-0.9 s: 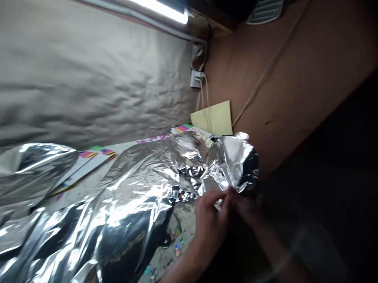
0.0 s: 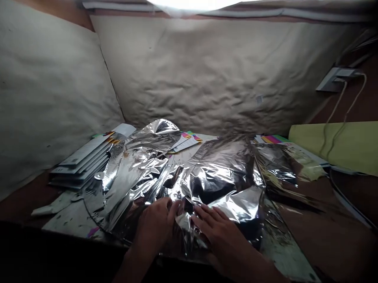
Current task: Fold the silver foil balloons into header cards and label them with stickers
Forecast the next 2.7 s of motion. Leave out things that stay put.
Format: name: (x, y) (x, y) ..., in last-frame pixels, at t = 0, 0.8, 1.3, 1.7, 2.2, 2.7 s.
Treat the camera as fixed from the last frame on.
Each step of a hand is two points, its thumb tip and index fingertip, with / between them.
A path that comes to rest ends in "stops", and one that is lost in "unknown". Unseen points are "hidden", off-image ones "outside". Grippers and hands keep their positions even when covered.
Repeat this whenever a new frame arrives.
silver foil balloon: (198, 197) (189, 200) (199, 196) (311, 61) (226, 188) (209, 223)
left hand: (177, 201)/(175, 207) (157, 203)/(151, 209) (176, 190)/(168, 177) (193, 233)/(202, 208) (188, 200)/(153, 184) (184, 253)/(196, 245)
right hand: (204, 251)/(190, 215) (189, 229)/(180, 205) (176, 230)/(188, 192) (269, 119)/(253, 121) (236, 236)/(214, 216) unknown

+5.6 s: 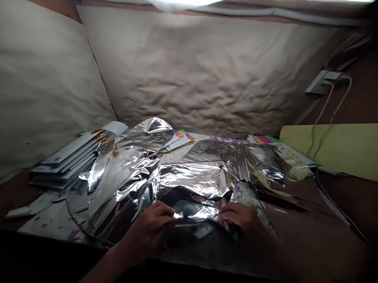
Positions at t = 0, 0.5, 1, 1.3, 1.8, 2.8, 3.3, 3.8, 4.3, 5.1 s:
silver foil balloon: (194, 200) (194, 201) (191, 216) (193, 219) (199, 204) (201, 193) (192, 194) (197, 219) (204, 228) (205, 205)
left hand: (173, 223)/(176, 227) (170, 216)/(173, 196) (164, 237)/(175, 207) (170, 278)/(187, 240) (173, 207)/(165, 212) (192, 197)/(187, 175) (188, 205)/(183, 181) (191, 225)/(191, 198) (187, 258)/(202, 230) (189, 218)/(188, 196)
right hand: (222, 222)/(217, 225) (230, 213)/(229, 197) (230, 274)/(214, 246) (230, 267)/(213, 251) (228, 198)/(212, 185) (221, 188)/(220, 176) (201, 205)/(198, 184) (220, 248)/(210, 212) (228, 258)/(212, 229) (220, 222)/(220, 232)

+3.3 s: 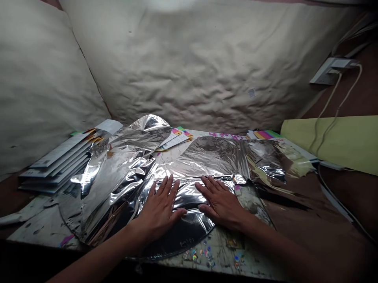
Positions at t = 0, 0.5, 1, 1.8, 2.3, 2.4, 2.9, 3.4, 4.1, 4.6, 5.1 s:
silver foil balloon: (190, 193) (195, 220) (202, 229) (203, 205) (203, 207) (208, 217) (214, 227) (214, 200) (215, 198) (208, 202) (217, 200)
left hand: (186, 206)/(180, 180) (189, 227)/(189, 198) (185, 262)/(199, 232) (186, 220)/(185, 196) (196, 256)/(198, 211) (196, 276)/(204, 223) (196, 268)/(212, 230) (208, 204)/(206, 194) (212, 200)/(207, 171) (216, 211)/(210, 184) (205, 206)/(208, 179)
right hand: (199, 205)/(196, 183) (218, 251)/(208, 213) (227, 259)/(210, 230) (218, 223)/(219, 232) (212, 218)/(215, 194) (218, 231)/(221, 202) outside/(217, 224) (224, 204)/(223, 196) (223, 199)/(229, 181) (210, 213)/(209, 185) (227, 209)/(224, 180)

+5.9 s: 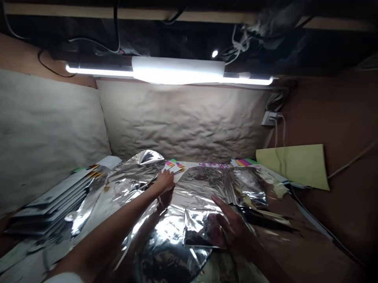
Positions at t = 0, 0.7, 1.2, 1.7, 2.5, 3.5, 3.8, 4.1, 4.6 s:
silver foil balloon: (205, 229) (205, 229) (205, 229) (205, 229) (205, 229) (205, 229) (205, 229) (201, 228) (247, 260)
white card sleeve with rainbow header: (259, 169) (255, 169) (257, 160) (236, 142) (152, 190) (166, 196) (165, 193) (165, 193) (182, 222)
left hand: (174, 182)/(174, 175) (176, 219)/(184, 202) unknown
right hand: (216, 217)/(211, 199) (262, 167)/(264, 166) (264, 149)/(268, 147) (248, 139)/(247, 142) (181, 179)/(179, 175) (179, 197)/(172, 194) (180, 190)/(174, 194) (208, 247)/(200, 219) outside/(247, 256)

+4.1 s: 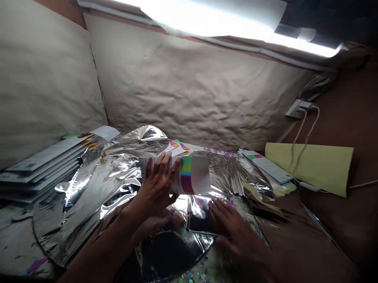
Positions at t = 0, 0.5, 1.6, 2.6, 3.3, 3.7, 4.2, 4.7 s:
silver foil balloon: (208, 215) (264, 261) (211, 188) hidden hidden hidden hidden hidden
white card sleeve with rainbow header: (171, 175) (188, 207) (175, 192) (191, 238) (194, 255) (198, 257) (204, 261) (194, 265)
left hand: (177, 190)/(180, 158) (187, 235)/(201, 188) (189, 214)/(193, 175) (194, 198)/(193, 188) (181, 202)/(187, 205) (186, 214)/(194, 211) (187, 214)/(201, 212) (188, 217)/(198, 220)
right hand: (217, 238)/(209, 207) outside/(273, 263) (232, 193)/(223, 183) (204, 202)/(198, 194) (203, 203)/(201, 204) (202, 219)/(198, 216) (200, 217)/(199, 219) (200, 217)/(199, 220)

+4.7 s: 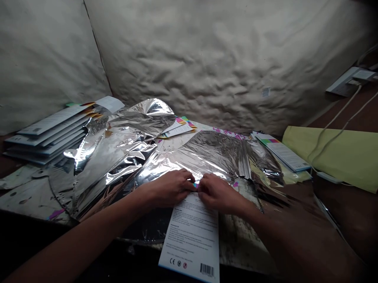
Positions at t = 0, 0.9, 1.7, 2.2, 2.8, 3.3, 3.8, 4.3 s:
white card sleeve with rainbow header: (193, 232) (187, 226) (177, 225) (179, 214) (172, 213) (177, 214) (187, 194) (190, 189)
left hand: (190, 192)/(200, 195) (191, 190)/(192, 177) (193, 185)/(195, 169) (196, 180)/(194, 182) (193, 180)/(190, 178) (195, 186)/(192, 180) (191, 160)/(191, 167) (203, 198)/(194, 150)
right hand: (202, 193)/(201, 195) (206, 201)/(202, 186) (208, 198)/(203, 174) (203, 178)/(196, 164) (195, 180)/(184, 174) (200, 183)/(194, 182) (276, 141)/(277, 135) (213, 168)/(201, 172)

